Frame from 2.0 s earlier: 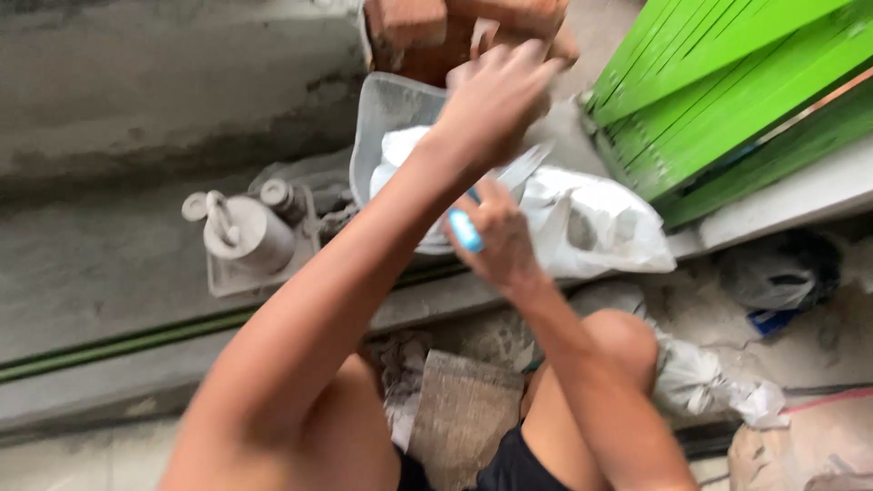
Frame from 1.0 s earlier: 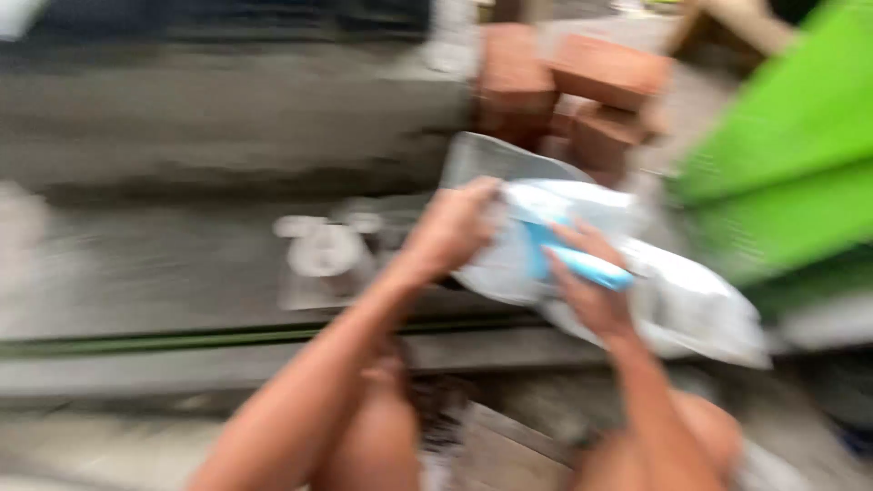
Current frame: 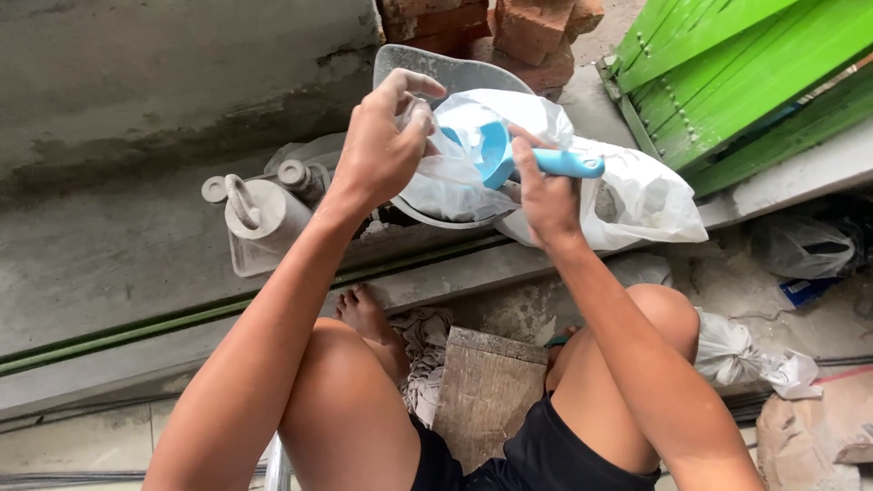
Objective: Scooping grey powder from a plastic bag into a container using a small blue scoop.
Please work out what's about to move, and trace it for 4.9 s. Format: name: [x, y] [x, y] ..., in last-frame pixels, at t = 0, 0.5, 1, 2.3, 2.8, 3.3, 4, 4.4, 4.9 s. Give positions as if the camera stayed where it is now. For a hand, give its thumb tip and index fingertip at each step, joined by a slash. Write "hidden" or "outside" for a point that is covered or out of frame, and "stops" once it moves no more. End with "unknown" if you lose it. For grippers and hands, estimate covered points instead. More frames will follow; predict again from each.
small blue plastic scoop: [494, 153] [500, 143] [603, 135] [638, 199] [633, 174] [748, 158] [525, 134] [470, 159] [563, 113]
translucent white plastic bag with handles: [457, 166] [450, 158] [455, 158] [445, 138] [445, 138] [445, 138] [450, 170] [451, 169] [472, 157]
white plastic bag of grey powder: [630, 200] [630, 200] [630, 200] [609, 212] [610, 196] [634, 184] stops
left hand: [422, 105]/[443, 95] [397, 101]/[415, 87] [434, 86]/[433, 71] [573, 162]/[595, 153] [548, 163]/[572, 147] [570, 132]/[578, 124] [429, 127]/[421, 111] [417, 148]/[417, 142] [405, 152]/[418, 152]
right hand: [518, 142]/[510, 128] [538, 129]/[524, 117] [696, 134]/[657, 119] [683, 202]/[683, 191] [618, 197]/[607, 181] [817, 165]/[835, 142] [561, 160]/[568, 112] [475, 186]/[476, 139] [553, 148]/[556, 109]

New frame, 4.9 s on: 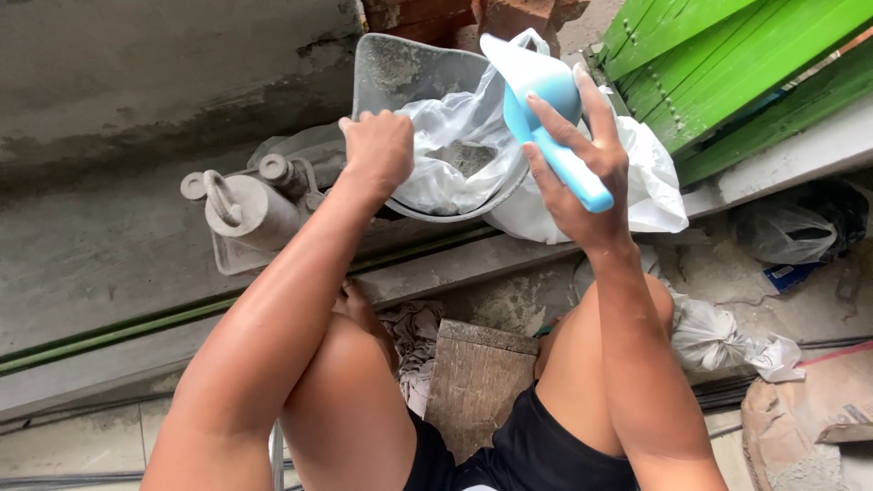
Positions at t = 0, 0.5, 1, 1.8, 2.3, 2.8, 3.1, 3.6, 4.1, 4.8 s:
small blue plastic scoop: [543, 106] [508, 149] [446, 133] [476, 124] [466, 155] [482, 151] [465, 149] [450, 142] [453, 134] [515, 119]
translucent white plastic bag with handles: [457, 150] [447, 124] [465, 121] [443, 139] [457, 137] [451, 133] [439, 143] [430, 160] [429, 154] [432, 139]
left hand: [387, 146]/[401, 146] [372, 61]/[380, 69] [406, 69]/[414, 88] [405, 61]/[417, 79] [505, 45]/outside [536, 46]/[534, 38] [496, 98]/[485, 23] [425, 78]/[405, 108] [417, 62]/[364, 43] [359, 65]/[354, 99]
right hand: [533, 142]/[535, 102] [532, 185]/[533, 133] [442, 170]/[428, 148] [484, 153]/[470, 130] [451, 186]/[445, 164] [476, 169]/[468, 140] [458, 164]/[450, 137] [472, 140]/[466, 124] [492, 127]/[487, 111] [591, 105]/[564, 95]

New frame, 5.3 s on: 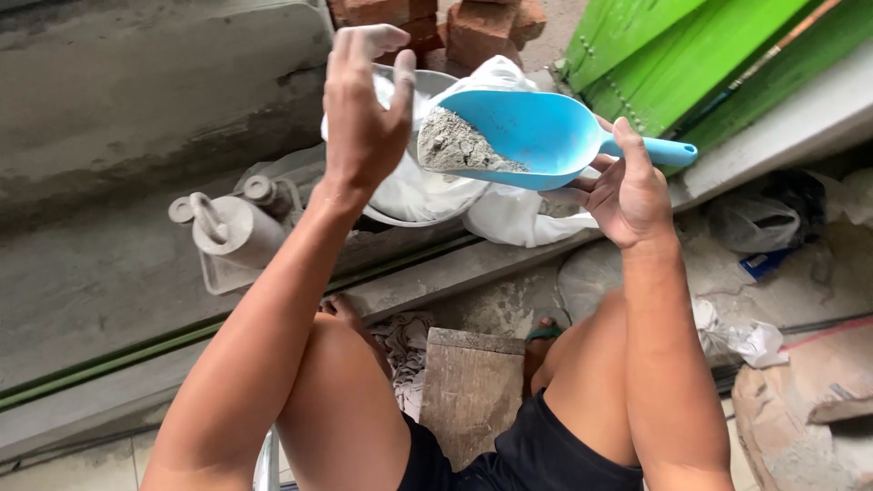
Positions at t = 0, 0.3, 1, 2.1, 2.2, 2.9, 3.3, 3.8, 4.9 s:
small blue plastic scoop: [525, 138] [615, 140] [618, 180] [667, 118] [681, 92] [459, 128] [465, 118] [447, 156] [437, 154]
translucent white plastic bag with handles: [426, 170] [426, 170] [426, 170] [426, 170] [426, 170] [401, 171] [408, 158] [422, 139] [409, 148]
white plastic bag of grey powder: [532, 209] [532, 209] [570, 203] [514, 176] stops
left hand: [406, 53]/[404, 42] [501, 69]/[507, 62] [533, 178]/[540, 161] [532, 145]/[529, 149] [490, 119]/[504, 126] [349, 118]/[366, 108] [356, 115]/[323, 92] [381, 104]/[364, 126] [379, 85]/[397, 96]
right hand: [618, 123]/[583, 117] [723, 146]/[680, 138] [673, 175]/[668, 171] [728, 129]/[745, 105] [754, 127]/[751, 116] [523, 160]/[530, 110] [504, 169]/[507, 121] [460, 195]/[448, 169] [434, 168]/[434, 142]

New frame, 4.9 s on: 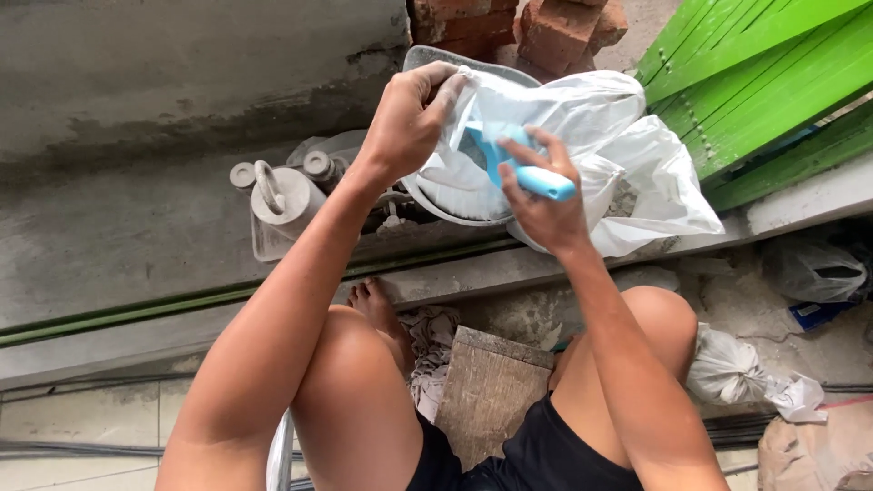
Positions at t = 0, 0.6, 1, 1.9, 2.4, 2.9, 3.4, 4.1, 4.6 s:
small blue plastic scoop: [505, 153] [504, 155] [518, 144] [642, 139] [765, 197] [655, 186] [699, 167] [554, 161] [514, 143]
translucent white plastic bag with handles: [484, 143] [482, 136] [462, 131] [498, 139] [498, 139] [498, 139] [498, 139] [454, 141] [480, 121]
white plastic bag of grey powder: [638, 191] [638, 191] [638, 191] [638, 191] [638, 191] [676, 205] [647, 180] stops
left hand: [465, 74]/[479, 88] [482, 88]/[490, 76] [443, 74]/[447, 59] [479, 30]/[462, 6] [664, 179]/[637, 130] [580, 172]/[605, 150] [593, 143]/[596, 138] [426, 83]/[420, 92] [462, 78]/[397, 12]
right hand: [501, 166]/[503, 140] [532, 150]/[525, 131] [585, 131]/[566, 121] [760, 156]/[714, 140] outside/[841, 207] [674, 187]/[685, 171] [719, 163]/[753, 147] [624, 190]/[616, 158] [500, 172]/[500, 140]

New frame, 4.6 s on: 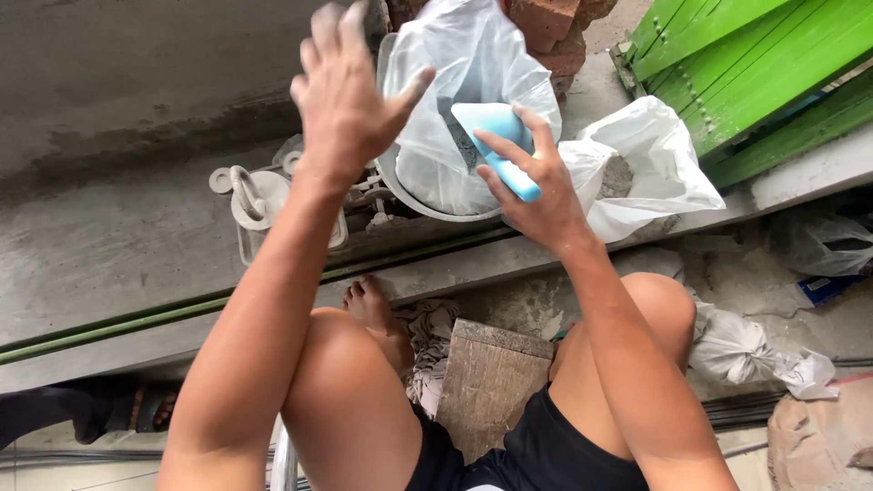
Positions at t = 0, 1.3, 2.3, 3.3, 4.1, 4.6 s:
small blue plastic scoop: [494, 136] [477, 135] [464, 166] [477, 159] [485, 123] [536, 130]
translucent white plastic bag with handles: [457, 116] [465, 112] [496, 123] [452, 161] [460, 135] [446, 140]
left hand: [434, 71]/[360, 5] [433, 85]/[434, 84] [488, 60]/[543, 15] [426, 159]/[386, 131] [431, 70]/[418, 58] [406, 68]/[410, 51]
right hand: [482, 169]/[479, 134] [486, 154]/[481, 123] [446, 196]/[440, 161] [476, 161]/[471, 131] [534, 122]/[532, 94] [630, 125]/[599, 95]

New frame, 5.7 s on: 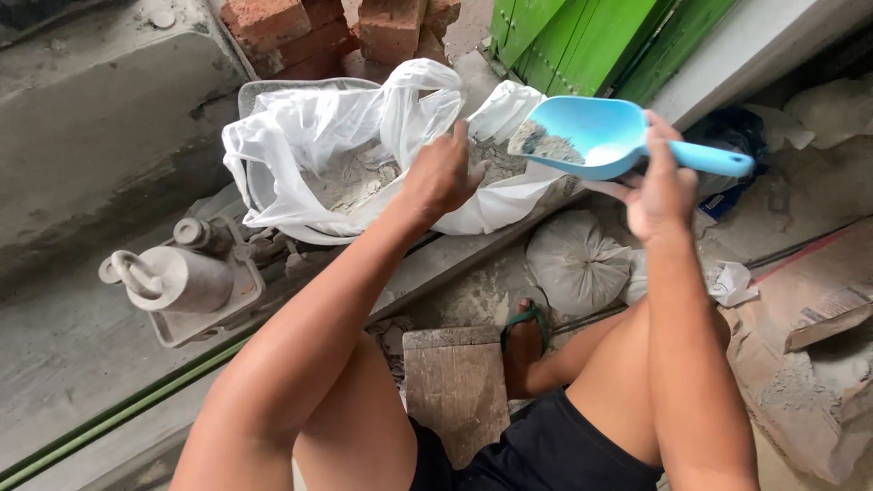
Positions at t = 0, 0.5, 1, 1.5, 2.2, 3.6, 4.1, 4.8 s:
small blue plastic scoop: [593, 138] [501, 156] [585, 80] [384, 105] [358, 142] [368, 133] [496, 100] [530, 133]
translucent white plastic bag with handles: [341, 161] [341, 161] [341, 161] [341, 161] [325, 159] [321, 172] [345, 156] [345, 156]
white plastic bag of grey powder: [505, 170] [491, 171] [458, 172] [458, 172] [458, 172] [458, 172] [458, 172] [501, 168]
left hand: [485, 169]/[465, 138] [449, 155]/[443, 143] [416, 104]/[395, 131] [264, 138]/[224, 155] [264, 212]/[268, 226] [251, 124]/[258, 130] [250, 69]/[229, 104] [487, 169]/[467, 158]
right hand: [659, 134]/[655, 117] [500, 181]/[488, 156] [645, 107]/[670, 68] [474, 164]/[480, 97] [363, 175]/[347, 137] [437, 104]/[423, 94] [596, 94]/[568, 85] [533, 148]/[537, 120]

